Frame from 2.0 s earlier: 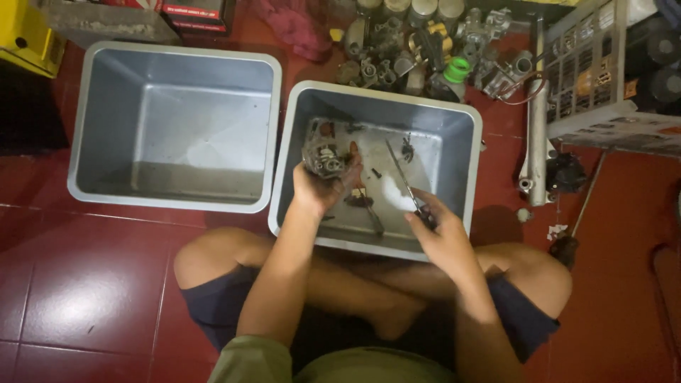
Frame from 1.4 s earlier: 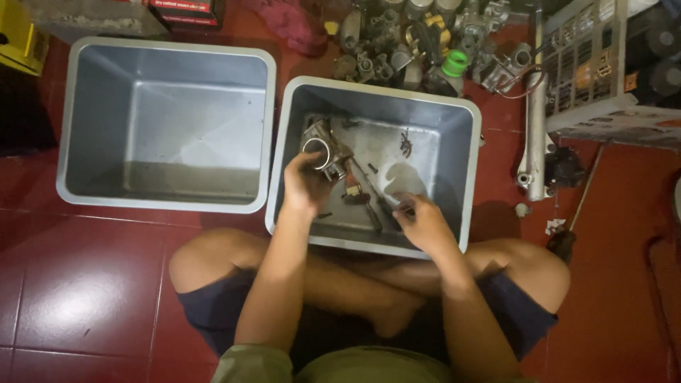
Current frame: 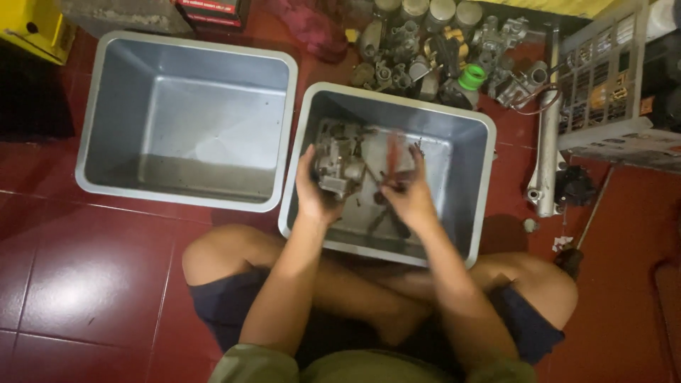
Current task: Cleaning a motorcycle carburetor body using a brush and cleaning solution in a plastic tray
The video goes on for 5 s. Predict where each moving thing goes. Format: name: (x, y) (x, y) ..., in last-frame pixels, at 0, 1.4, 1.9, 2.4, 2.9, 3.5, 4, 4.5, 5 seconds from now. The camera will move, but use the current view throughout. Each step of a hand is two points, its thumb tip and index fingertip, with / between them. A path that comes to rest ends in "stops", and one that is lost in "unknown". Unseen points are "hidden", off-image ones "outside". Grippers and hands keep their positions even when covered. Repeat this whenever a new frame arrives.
metal carburetor body: (339, 167) (377, 197) (376, 198) (374, 199) (375, 196) (369, 190) (369, 197) stops
orange-handled paintbrush: (394, 162) (422, 196) (429, 203) (436, 211) (443, 199) (445, 200) (425, 210) (439, 213) (443, 194)
left hand: (309, 143)/(332, 147) (364, 164)/(373, 179) (365, 168)/(371, 182) (368, 165)/(376, 179) (370, 182)/(355, 169) (365, 182)/(340, 164) (363, 171)/(362, 179) (362, 161)/(360, 166) (345, 145)/(362, 173)
right hand: (384, 192)/(413, 152) (417, 190)/(424, 190) (378, 206)/(395, 212) (394, 203)/(405, 202) (409, 199)/(423, 198) (410, 204)/(422, 203) (397, 207)/(406, 206) (403, 202)/(412, 201) (409, 197)/(414, 192)

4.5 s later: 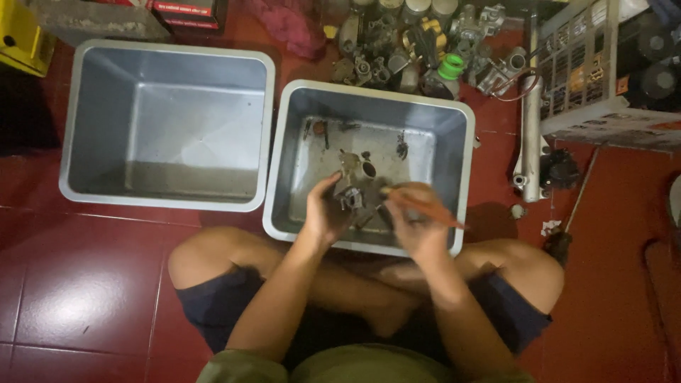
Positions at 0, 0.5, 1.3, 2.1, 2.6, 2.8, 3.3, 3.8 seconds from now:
orange-handled paintbrush: (415, 205) (420, 185) (418, 193) (405, 213) (416, 192) (400, 195) (381, 220) (401, 195)
left hand: (338, 156)/(341, 162) (318, 141)/(343, 169) (345, 161)/(359, 173) (344, 168)/(362, 178) (346, 176)/(357, 178) (339, 169)/(356, 170) stops
right hand: (384, 196)/(392, 194) (390, 190)/(395, 185) (380, 193)/(387, 192) (371, 212)/(378, 205) (387, 192)/(397, 190) (380, 190)/(385, 196) (354, 218)/(361, 210) (375, 204)/(383, 199)

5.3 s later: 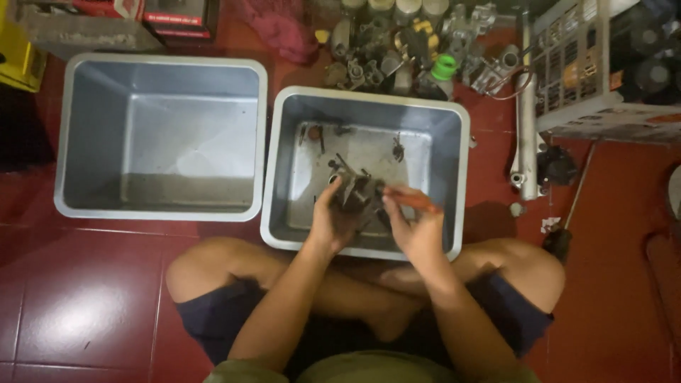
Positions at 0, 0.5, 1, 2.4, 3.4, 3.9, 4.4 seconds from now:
orange-handled paintbrush: (402, 198) (397, 204) (412, 192) (396, 217) (375, 229) (387, 209) (407, 209)
left hand: (335, 160)/(343, 176) (336, 162)/(347, 174) (342, 158)/(349, 176) (329, 167)/(351, 176) (337, 166)/(345, 177) (323, 161)/(348, 170) (318, 171)/(345, 174)
right hand: (381, 196)/(386, 200) (377, 199)/(382, 201) (388, 194)/(396, 199) (375, 208)/(383, 198) (359, 236)/(349, 209) (368, 207)/(379, 204) (372, 201)/(377, 207)

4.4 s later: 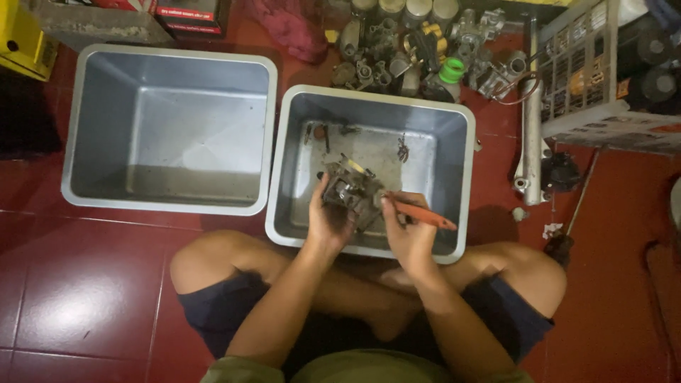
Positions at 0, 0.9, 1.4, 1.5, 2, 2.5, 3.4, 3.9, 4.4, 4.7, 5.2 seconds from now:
metal carburetor body: (350, 188) (349, 192) (347, 192) (347, 191) (352, 190) (347, 193) (355, 205) (360, 205) (361, 205) (359, 200) (343, 193)
orange-handled paintbrush: (410, 211) (410, 199) (409, 206) (405, 206) (396, 213) (410, 211) (420, 197) (420, 191) (416, 196) (420, 202) (385, 213)
left hand: (322, 170)/(348, 174) (328, 180)/(353, 179) (325, 175)/(351, 177) (323, 173)/(351, 176) (332, 169)/(344, 173) (332, 177)/(344, 183) (351, 185)/(356, 168) (361, 182)/(361, 174) (359, 179)/(359, 171) (352, 163)/(341, 172) (322, 182)/(348, 180)
right hand: (376, 201)/(380, 208) (378, 200)/(382, 207) (378, 203)/(387, 206) (377, 202)/(386, 207) (372, 205)/(380, 207) (378, 204)/(385, 205) (391, 199)/(401, 202) (394, 200)/(396, 201) (396, 201)/(397, 202) (392, 199)/(397, 197) (360, 214)/(370, 214)

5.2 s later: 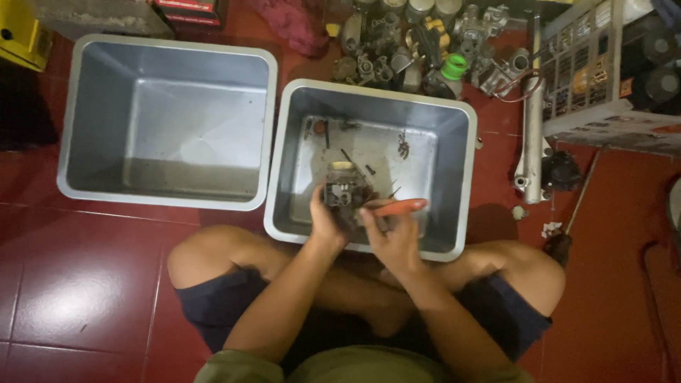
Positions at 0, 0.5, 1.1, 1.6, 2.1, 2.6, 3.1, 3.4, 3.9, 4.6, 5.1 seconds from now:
metal carburetor body: (344, 188) (349, 185) (363, 180) (347, 191) (347, 186) (344, 188) (348, 188) (351, 193) (354, 184) stops
orange-handled paintbrush: (387, 210) (412, 200) (426, 184) (392, 201) (396, 196) (415, 187) (401, 196) (393, 195) (391, 207) (380, 215) (371, 230)
left hand: (323, 177)/(349, 175) (326, 173)/(347, 172) (339, 160)/(350, 164) (327, 162)/(344, 171) (327, 164)/(349, 164) (321, 161)/(343, 167) (323, 177)/(354, 170) (330, 174)/(360, 171) (320, 172)/(357, 169) (319, 166)/(350, 176) (315, 163)/(355, 169)
right hand: (362, 210)/(372, 210) (386, 194)/(390, 196) (397, 185)/(401, 184) (368, 202)/(376, 206) (374, 195)/(381, 199) (389, 190)/(391, 192) (377, 198)/(384, 205) (367, 199)/(374, 207) (367, 201)/(376, 204) (365, 211)/(367, 208) (361, 221)/(362, 214)

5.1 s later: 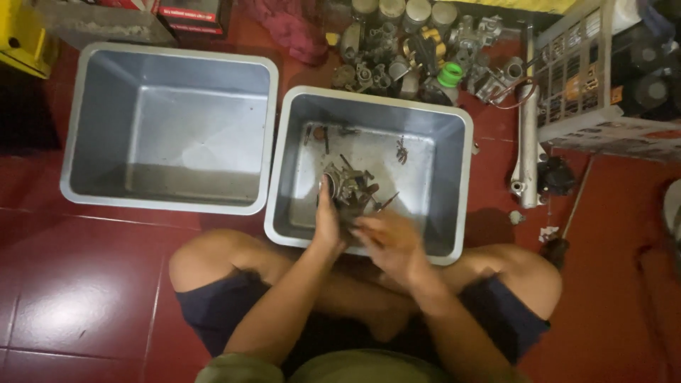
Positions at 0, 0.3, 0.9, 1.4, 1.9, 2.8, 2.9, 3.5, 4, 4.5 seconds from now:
metal carburetor body: (348, 189) (356, 193) (356, 190) (358, 193) (356, 190) (359, 199) (361, 201) (361, 202) (360, 196) (360, 195)
orange-handled paintbrush: (369, 234) (393, 212) (405, 210) (402, 214) (406, 225) (422, 208) (427, 194) (414, 224) (438, 199) (434, 190)
left hand: (314, 168)/(354, 175) (340, 159)/(346, 172) (349, 162)/(338, 154) (339, 170)/(358, 173) (340, 156)/(350, 170) (342, 180)/(356, 176) (347, 186)/(358, 181) (376, 208)/(366, 184) (371, 195)/(361, 178) (369, 195)/(360, 178)
right hand: (360, 225)/(361, 218) (377, 207)/(386, 213) (383, 206)/(387, 204) (379, 207)/(387, 216) (382, 212)/(385, 219) (389, 199)/(399, 203) (398, 192)/(410, 199) (393, 213)/(401, 214) (404, 193)/(410, 195) (408, 188)/(411, 192)

